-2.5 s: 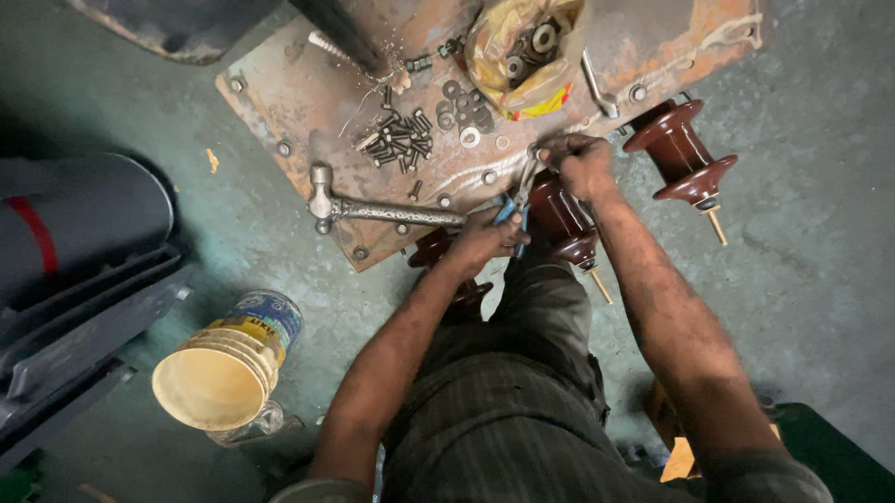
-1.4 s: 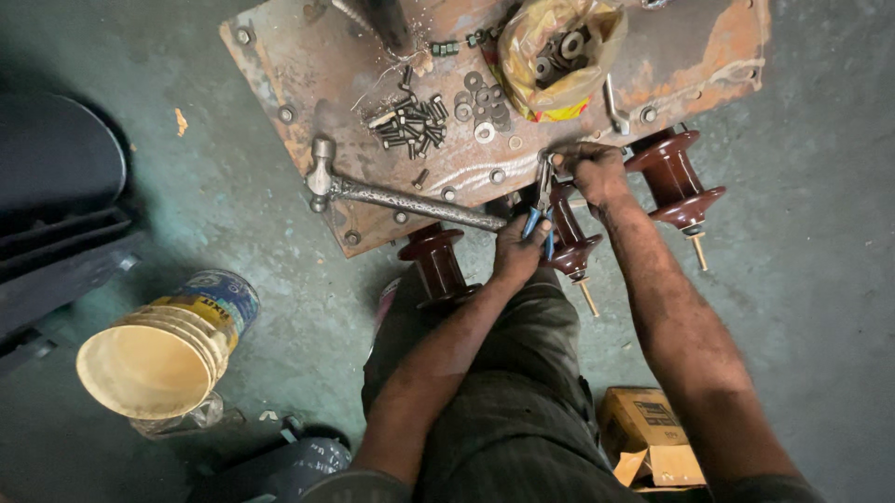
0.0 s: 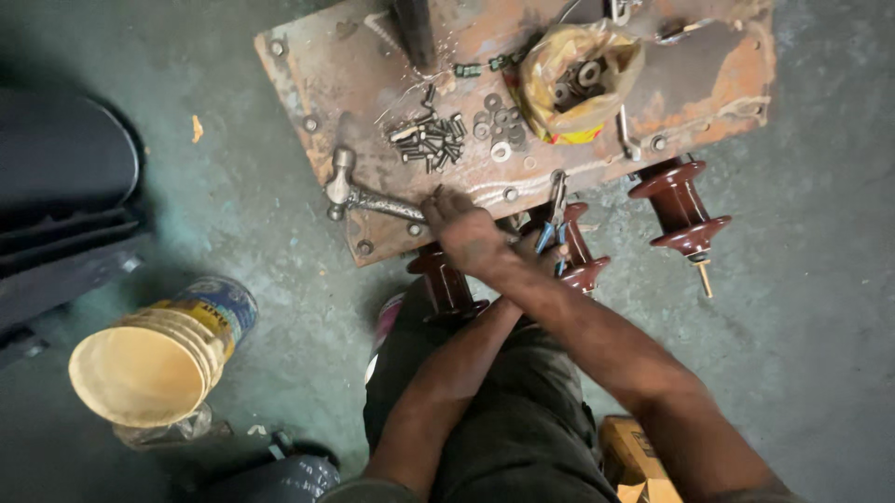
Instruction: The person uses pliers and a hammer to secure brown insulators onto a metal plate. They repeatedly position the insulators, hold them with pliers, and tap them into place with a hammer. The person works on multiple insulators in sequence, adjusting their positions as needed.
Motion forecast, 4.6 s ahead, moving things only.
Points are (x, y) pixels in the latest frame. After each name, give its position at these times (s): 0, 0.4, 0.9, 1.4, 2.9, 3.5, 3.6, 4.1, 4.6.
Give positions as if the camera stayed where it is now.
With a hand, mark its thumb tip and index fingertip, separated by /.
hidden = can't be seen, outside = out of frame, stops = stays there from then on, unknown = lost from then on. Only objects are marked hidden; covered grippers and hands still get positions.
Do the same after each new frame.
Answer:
steel ball-peen hammer: (399, 210) (381, 227) (529, 281) (574, 259) (539, 243) (417, 216) stops
blue-handled needle-nose pliers: (557, 219) (552, 219) (546, 214) (534, 221) (427, 256) (325, 271) (337, 269) (390, 269) (411, 283)
left hand: (578, 243)/(567, 231) (563, 237)/(544, 225) (532, 226)/(553, 229) (541, 243)/(539, 231) (427, 274)/(436, 271) (338, 289)/(345, 282) (350, 287)/(360, 287) (400, 284)/(407, 285) (423, 299)/(428, 298)
right hand: (440, 233)/(422, 199) (410, 254)/(404, 220) (538, 325)/(546, 313) (565, 262)/(572, 245) (528, 263)/(543, 257) (421, 231)/(431, 205) (425, 217)/(435, 192) (423, 203)/(431, 192) (482, 181)/(489, 162)

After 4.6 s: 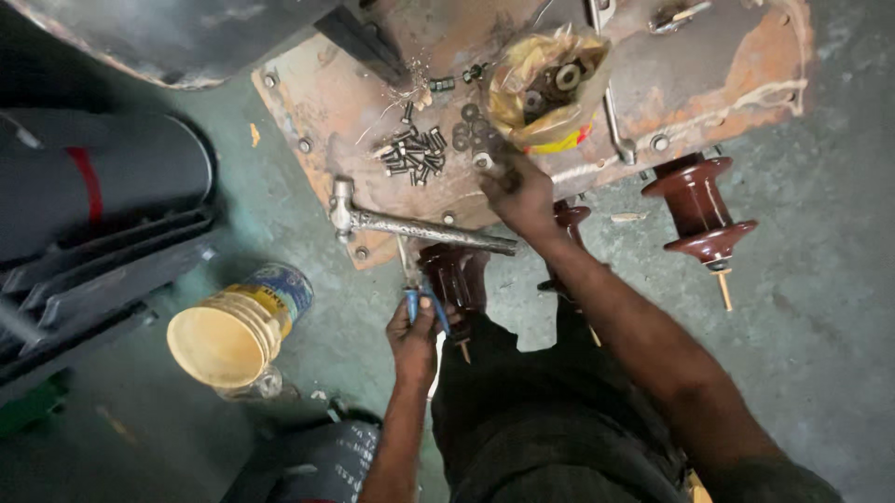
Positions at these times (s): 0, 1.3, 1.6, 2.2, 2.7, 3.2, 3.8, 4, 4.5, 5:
blue-handled needle-nose pliers: (415, 285) (437, 244) (422, 251) (456, 249) (494, 254) (446, 279) (532, 243) (524, 244) (513, 245) (495, 243)
long steel ring spanner: (606, 84) (606, 84) (606, 84) (606, 84) (606, 84) (606, 84) (606, 84) (606, 84) (601, 68) (624, 94)
shiny flat washer: (482, 162) (569, 129) (520, 123) (559, 111) hidden hidden hidden hidden hidden hidden
left hand: (425, 300)/(433, 299) (447, 260)/(458, 256) (435, 267)/(446, 268) (465, 263)/(474, 263) (507, 272)/(513, 269) (459, 294)/(469, 295) (539, 263)/(544, 255) (531, 261)/(536, 256) (520, 265)/(529, 255) (503, 267)/(510, 265)
right hand: (489, 182)/(497, 162) (581, 121)/(568, 107) (524, 112)/(523, 105) (562, 117)/(563, 99) (545, 81)/(546, 61) (508, 116)/(505, 98) (632, 154)/(621, 144) (626, 156)/(626, 149) (609, 145)/(602, 148) (580, 178)/(570, 179)

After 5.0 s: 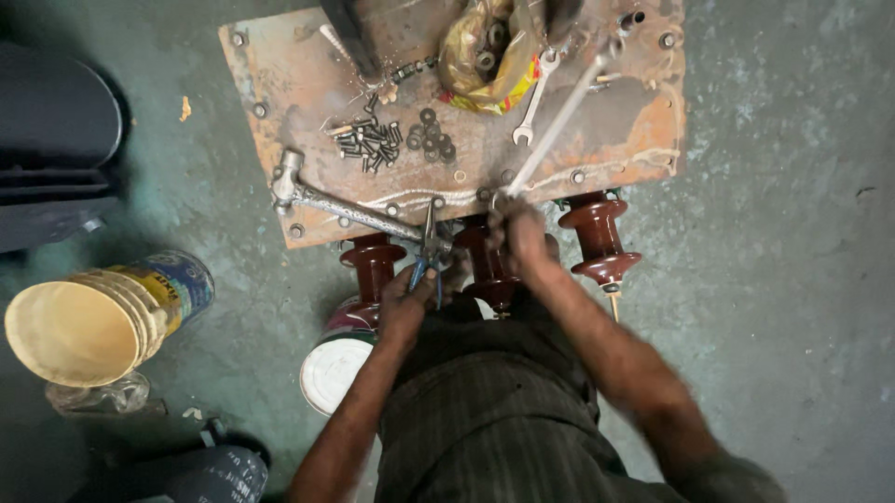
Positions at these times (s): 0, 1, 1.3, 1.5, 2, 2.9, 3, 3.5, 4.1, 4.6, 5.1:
blue-handled needle-nose pliers: (428, 251) (421, 262) (434, 265) (445, 266) (513, 255) (511, 228) (511, 227) (526, 224) stops
long steel ring spanner: (555, 126) (511, 105) stops
steel hex bolt: hidden (513, 192) (520, 193) (513, 189) (548, 189) (538, 188) (539, 188) (542, 189) stops
left hand: (432, 275)/(438, 274) (426, 278)/(433, 274) (437, 283)/(444, 280) (446, 283)/(452, 279) (509, 275)/(509, 281) (506, 247)/(509, 252) (506, 244)/(508, 249) (522, 242)/(528, 237) (527, 252)/(534, 237) (532, 257)/(531, 244) (528, 252)/(528, 242)
right hand: (509, 206)/(501, 206) (515, 188)/(511, 181) (525, 188)/(521, 180) (516, 184)/(512, 181) (554, 185)/(551, 178) (540, 184)/(537, 182) (546, 186)/(542, 183) (544, 191)/(542, 187) (550, 192)/(550, 188) stops

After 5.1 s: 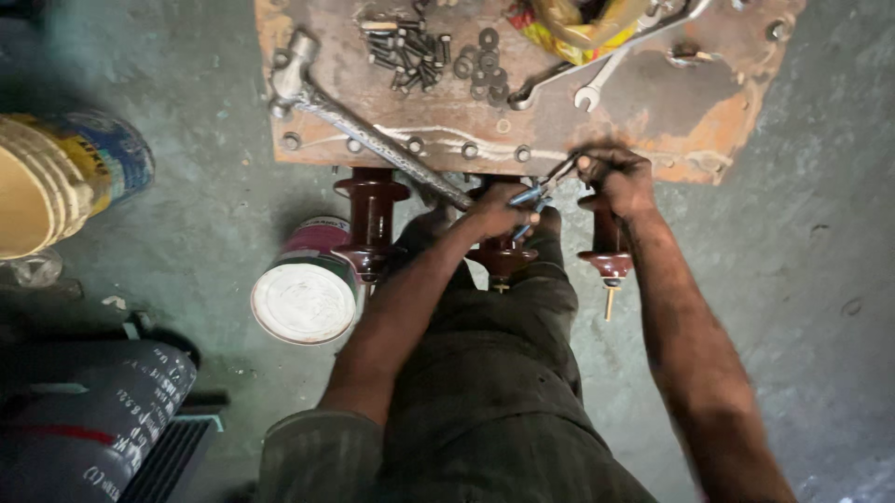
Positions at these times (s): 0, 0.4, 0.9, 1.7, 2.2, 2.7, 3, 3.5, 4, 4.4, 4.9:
steel ball-peen hammer: (364, 133) (364, 133) (348, 132) (607, 235) (684, 312) (602, 217) (624, 238) (575, 202) (507, 144) stops
blue-handled needle-nose pliers: (541, 189) (541, 186) (541, 183) (531, 183) (526, 186) (532, 183) (534, 184) (445, 205) (396, 199) (390, 195) (372, 200)
steel hex bolt: (576, 158) (574, 156) (571, 154) (563, 152) (557, 154) (562, 152) (566, 150) hidden hidden hidden hidden
left hand: (536, 219)/(538, 208) (539, 214)/(540, 202) (537, 212)/(535, 199) (523, 213)/(522, 200) (523, 216)/(522, 206) (528, 211)/(528, 204) (529, 208)/(532, 201) (438, 227)/(438, 226) (395, 223)/(401, 221) (395, 217)/(402, 210) (379, 220)/(389, 216)
right hand: (581, 162)/(580, 157) (508, 173)/(515, 150) (348, 171)/(357, 131) (586, 245)/(599, 238) (621, 276)/(618, 271) (578, 228)/(601, 211) (601, 249)/(613, 235) (563, 222)/(579, 208) (487, 162)/(477, 133) (494, 92)/(500, 63) (480, 38)/(478, 20)

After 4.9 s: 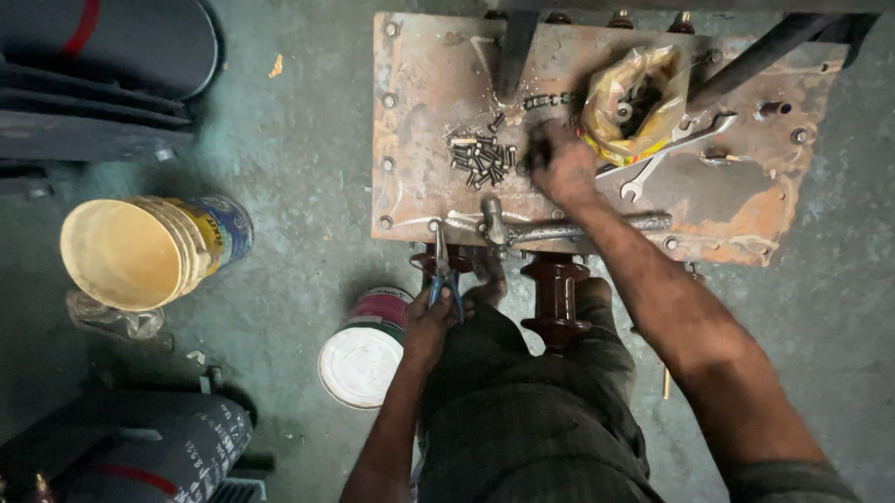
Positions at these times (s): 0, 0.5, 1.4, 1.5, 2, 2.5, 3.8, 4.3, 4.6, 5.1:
blue-handled needle-nose pliers: (442, 274) (439, 267) (526, 283) (524, 296) (612, 329) (645, 309) (646, 279) (656, 279) (656, 278) (665, 274)
steel hex bolt: hidden hidden hidden hidden (660, 367) (680, 350) (700, 260) (703, 258) stops
left hand: (447, 291)/(455, 288) (439, 287)/(446, 288) (521, 315)/(526, 303) (531, 331)/(532, 316) (624, 366)/(619, 349) (652, 341)/(644, 324) (645, 295)/(637, 291) (654, 293)/(650, 290) (653, 292)/(650, 287) (661, 294)/(657, 286)
right hand: (538, 148)/(536, 135) (503, 174)/(497, 163) (551, 332)/(560, 308) (565, 342)/(571, 327) (636, 354)/(624, 335) (660, 340)/(648, 319) (691, 265)/(685, 259) (699, 263)/(697, 260) (699, 263)/(697, 261) (651, 265)/(654, 246)

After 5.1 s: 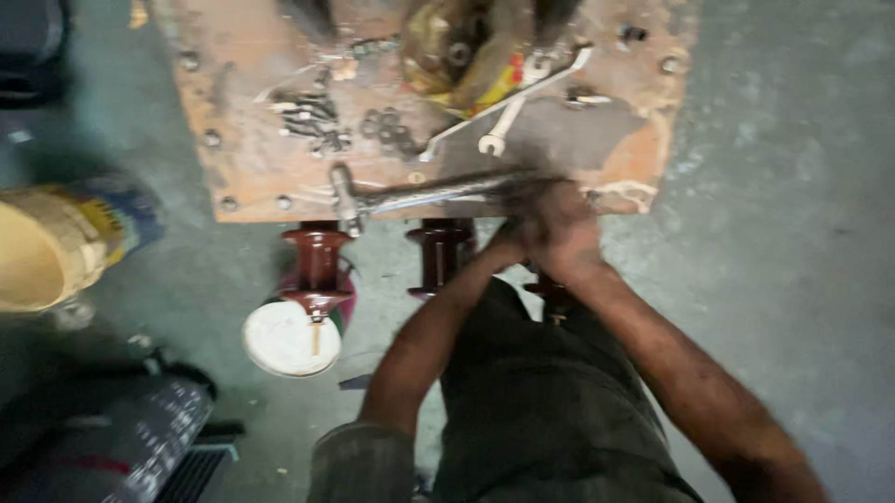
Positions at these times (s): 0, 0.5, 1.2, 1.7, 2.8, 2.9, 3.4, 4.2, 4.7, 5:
steel ball-peen hammer: (427, 193) (440, 224) (650, 285) (641, 275) (652, 265) (614, 239) (581, 186) (560, 161) stops
blue-handled needle-nose pliers: (564, 218) (571, 212) (546, 220) (540, 220) (508, 254) (507, 249) (508, 275) (410, 277) (380, 269) (376, 259)
left hand: (560, 240)/(560, 231) (549, 236)/(549, 226) (541, 232)/(537, 233) (536, 231)/(533, 231) (499, 275)/(492, 277) (500, 272)/(495, 271) (495, 302)/(506, 285) (430, 304)/(419, 283) (408, 288)/(392, 278) (420, 262)/(394, 246)
right hand: (527, 216)/(527, 196) (437, 248)/(433, 218) (623, 296)/(644, 296) (614, 295)/(638, 296) (633, 276)/(647, 257) (603, 256)/(624, 255) (564, 194)/(560, 165) (427, 120)/(418, 94) (381, 120)/(371, 106) (435, 185)/(434, 182)

